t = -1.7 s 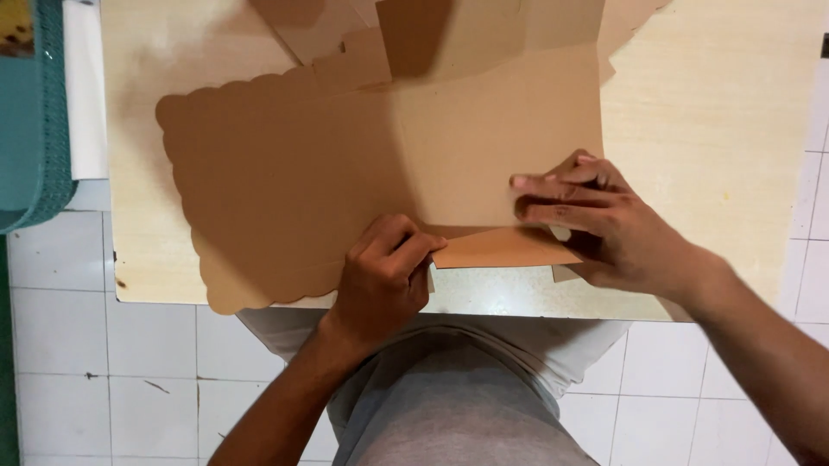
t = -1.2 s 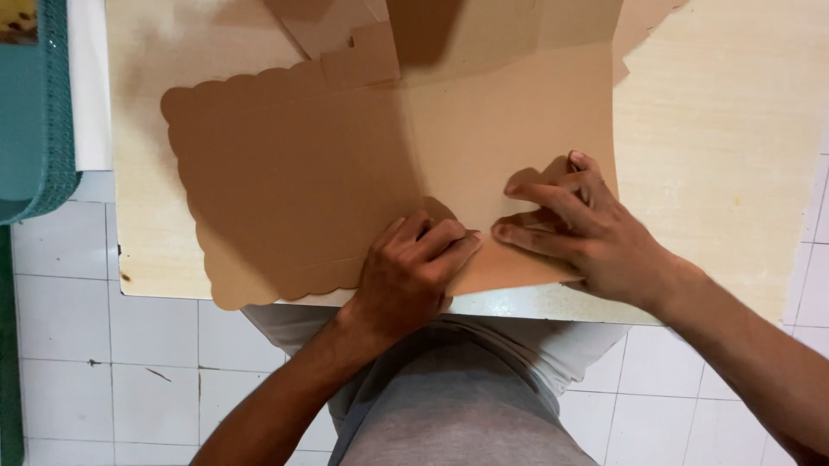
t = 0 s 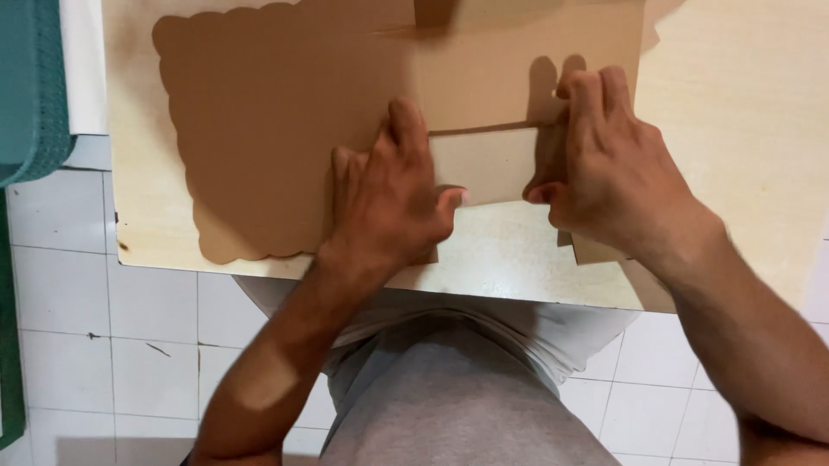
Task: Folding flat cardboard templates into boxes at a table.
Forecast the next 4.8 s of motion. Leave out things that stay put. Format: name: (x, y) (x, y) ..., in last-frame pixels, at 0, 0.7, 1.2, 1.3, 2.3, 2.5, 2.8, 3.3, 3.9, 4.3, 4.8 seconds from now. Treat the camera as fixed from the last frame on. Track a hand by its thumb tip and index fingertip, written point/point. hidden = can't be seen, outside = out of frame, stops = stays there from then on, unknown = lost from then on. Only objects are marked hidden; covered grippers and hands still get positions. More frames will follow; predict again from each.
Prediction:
brown scalloped cardboard box template: (408, 104) (407, 87) (411, 82) (413, 82) (404, 87) (395, 99) (406, 133) (418, 150) (394, 164) (414, 140) (392, 150)
left hand: (463, 196)/(414, 125) (462, 185)/(443, 86) (497, 179)/(455, 92) (496, 185)/(458, 92) (433, 182)/(443, 96) (436, 210)/(432, 144) (396, 295)/(386, 255) (408, 286)/(402, 273) (250, 239)/(143, 209) (198, 259)/(125, 232) (322, 190)/(306, 182)
right hand: (542, 203)/(566, 103) (529, 197)/(487, 82) (492, 196)/(477, 69) (489, 197)/(484, 66) (468, 191)/(483, 107) (488, 201)/(495, 143) (520, 249)/(507, 243) (526, 301)/(512, 263) (480, 261)/(473, 250) (509, 253)/(510, 234) (518, 257)/(538, 228)

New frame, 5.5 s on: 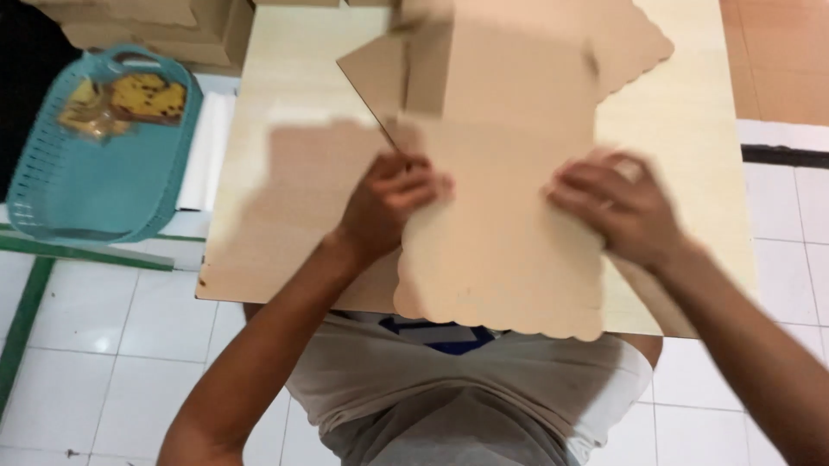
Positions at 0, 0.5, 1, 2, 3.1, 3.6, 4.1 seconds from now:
brown scalloped cardboard box template: (503, 142) (506, 149) (511, 137) (503, 133) (522, 112) (520, 109) (508, 121)
left hand: (446, 191)/(448, 188) (449, 189)/(426, 196) (457, 181)/(422, 117) (457, 184)/(416, 134) (471, 88)/(442, 52) (486, 101)/(476, 73) (486, 185)/(497, 187)
right hand: (566, 200)/(550, 191) (564, 202)/(566, 207) (542, 179)/(596, 111) (466, 192)/(450, 115) (576, 118)/(581, 80) (574, 127)/(585, 92) (618, 195)/(599, 197)

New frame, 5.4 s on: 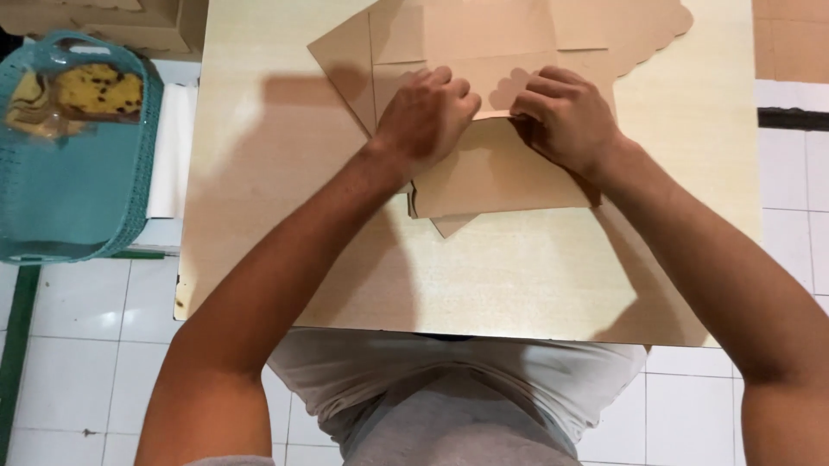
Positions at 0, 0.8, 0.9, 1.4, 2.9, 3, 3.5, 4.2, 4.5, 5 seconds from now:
left hand: (457, 104)/(454, 112) (479, 168)/(487, 118) (485, 169)/(488, 118) (494, 176)/(474, 116) (549, 94)/(540, 76) (562, 95)/(533, 83) (584, 93)/(538, 72) (573, 95)/(539, 77) (582, 91)/(540, 82) (588, 78)/(549, 80)
right hand: (518, 110)/(515, 116) (487, 170)/(490, 112) (486, 170)/(485, 111) (518, 162)/(530, 114) (564, 144)/(587, 146) (564, 144)/(585, 144) (568, 143)/(588, 134) (564, 122)/(573, 120) (568, 119)/(580, 117) (577, 98)/(581, 120)

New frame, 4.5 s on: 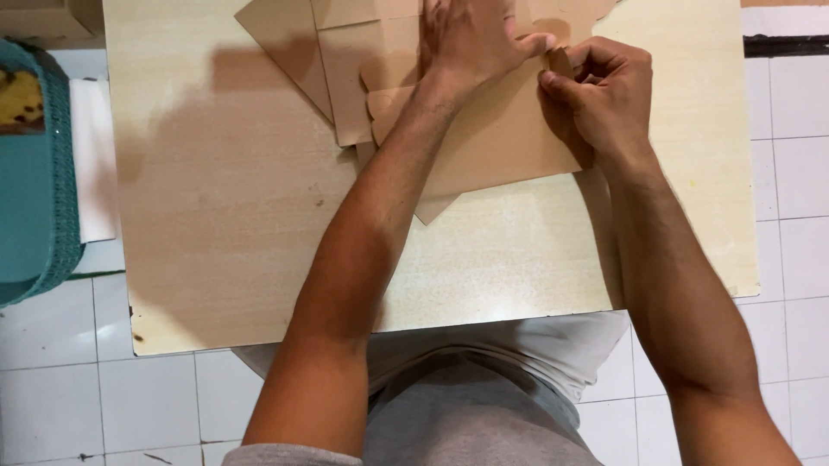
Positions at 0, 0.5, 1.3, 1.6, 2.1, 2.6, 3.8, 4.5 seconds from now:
left hand: (554, 42)/(507, 35) (561, 27)/(518, 32) (558, 25)/(531, 34) (557, 27)/(547, 21) (553, 22)/(539, 21) (552, 10)/(527, 22) (531, 63)/(534, 25) (534, 42)/(539, 25)
right hand: (542, 75)/(555, 73) (551, 52)/(558, 76) (549, 52)/(571, 90) (554, 51)/(553, 51) (551, 43)/(565, 73) (549, 43)/(569, 84) (553, 116)/(540, 94) (516, 132)/(533, 90)

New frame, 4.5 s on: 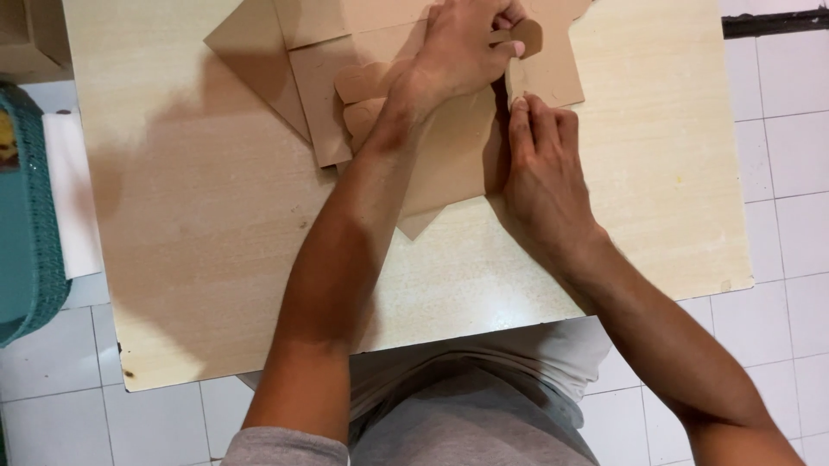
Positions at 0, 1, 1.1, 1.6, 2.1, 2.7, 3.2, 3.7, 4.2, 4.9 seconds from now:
brown scalloped cardboard box template: (438, 91) (437, 93) (440, 87) (522, 0) (678, 52) (676, 217) (557, 186) (550, 188) (549, 204) (555, 201)
left hand: (514, 48)/(518, 31) (519, 42)/(511, 29) (521, 37)/(510, 28) outside unknown
right hand: (500, 143)/(514, 100) (494, 152)/(520, 90) (544, 122)/(562, 78) (672, 33)/outside outside unknown

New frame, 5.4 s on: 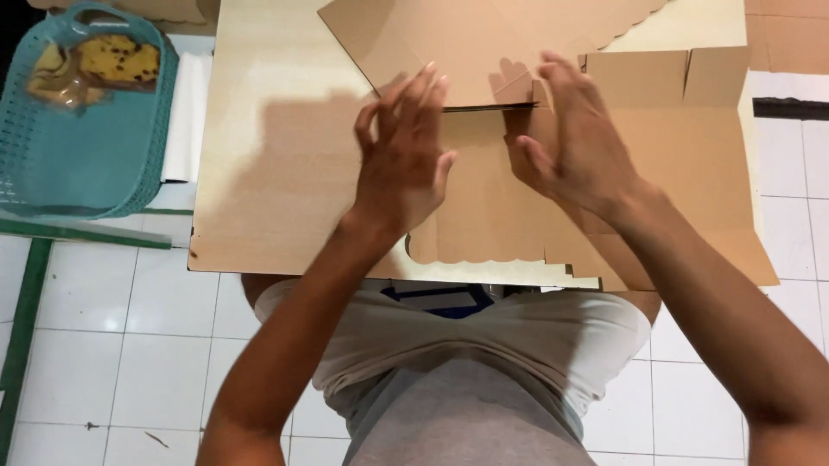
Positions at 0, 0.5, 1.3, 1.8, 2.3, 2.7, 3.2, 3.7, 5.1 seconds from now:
brown scalloped cardboard box template: (583, 175) (575, 175) (573, 176) (565, 159) (565, 148) (564, 153) (560, 144) (562, 137) (565, 148)
left hand: (450, 159)/(444, 84) (436, 265)/(444, 237) (430, 222)/(418, 220) (450, 245)/(428, 223) (455, 223)/(435, 234) (451, 225)/(440, 228) (446, 205)/(442, 200) (473, 205)/(442, 162) (449, 191)/(444, 147)
right hand: (517, 142)/(536, 72) (506, 291)/(487, 223) (495, 227)/(491, 223) (485, 225)/(500, 225) (524, 223)/(524, 208) (505, 222)/(512, 209) (500, 203)/(510, 188) (502, 209)/(513, 177) (478, 176)/(478, 161)

